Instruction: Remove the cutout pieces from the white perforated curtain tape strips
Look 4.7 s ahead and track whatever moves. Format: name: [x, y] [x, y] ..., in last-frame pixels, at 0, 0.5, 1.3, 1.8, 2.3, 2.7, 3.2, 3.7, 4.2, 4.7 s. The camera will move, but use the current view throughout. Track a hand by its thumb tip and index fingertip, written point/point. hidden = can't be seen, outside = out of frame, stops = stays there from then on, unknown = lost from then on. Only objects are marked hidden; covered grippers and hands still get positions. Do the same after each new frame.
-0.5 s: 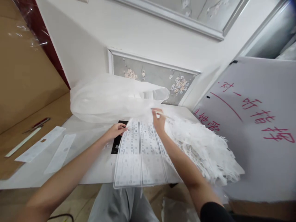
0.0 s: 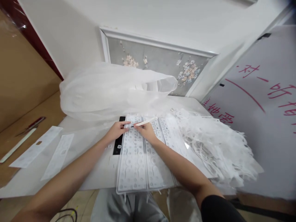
slim white craft knife: [144, 123] [140, 124] [139, 124] [140, 123] [194, 117] [148, 123] [148, 124] [143, 129] [187, 115] [148, 127]
left hand: [130, 129]/[131, 122] [130, 129]/[130, 120] [131, 130]/[131, 118] [130, 131]/[132, 118] [131, 131]/[132, 119] [133, 132]/[132, 117] [133, 132]/[132, 117] [133, 133]/[132, 117] [132, 133]/[135, 122] [129, 141]/[134, 133]
right hand: [135, 125]/[134, 124] [134, 126]/[133, 126] [135, 125]/[133, 125] [136, 125]/[133, 124] [180, 110]/[179, 106] [143, 124]/[142, 125] [143, 126]/[142, 127] [142, 129]/[139, 129] [175, 112]/[174, 111] [134, 135]/[133, 135]

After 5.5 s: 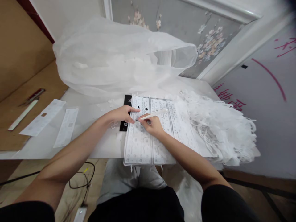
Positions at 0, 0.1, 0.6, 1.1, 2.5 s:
slim white craft knife: [148, 117] [147, 117] [146, 121] [149, 116] [155, 118]
left hand: [134, 123]/[141, 111] [134, 122]/[141, 110] [135, 122]/[142, 110] [135, 121]/[143, 109] [143, 123]/[145, 114]
right hand: [140, 120]/[138, 120] [140, 120]/[138, 120] [140, 120]/[135, 121] [141, 117]/[137, 118] [150, 121]/[147, 121]

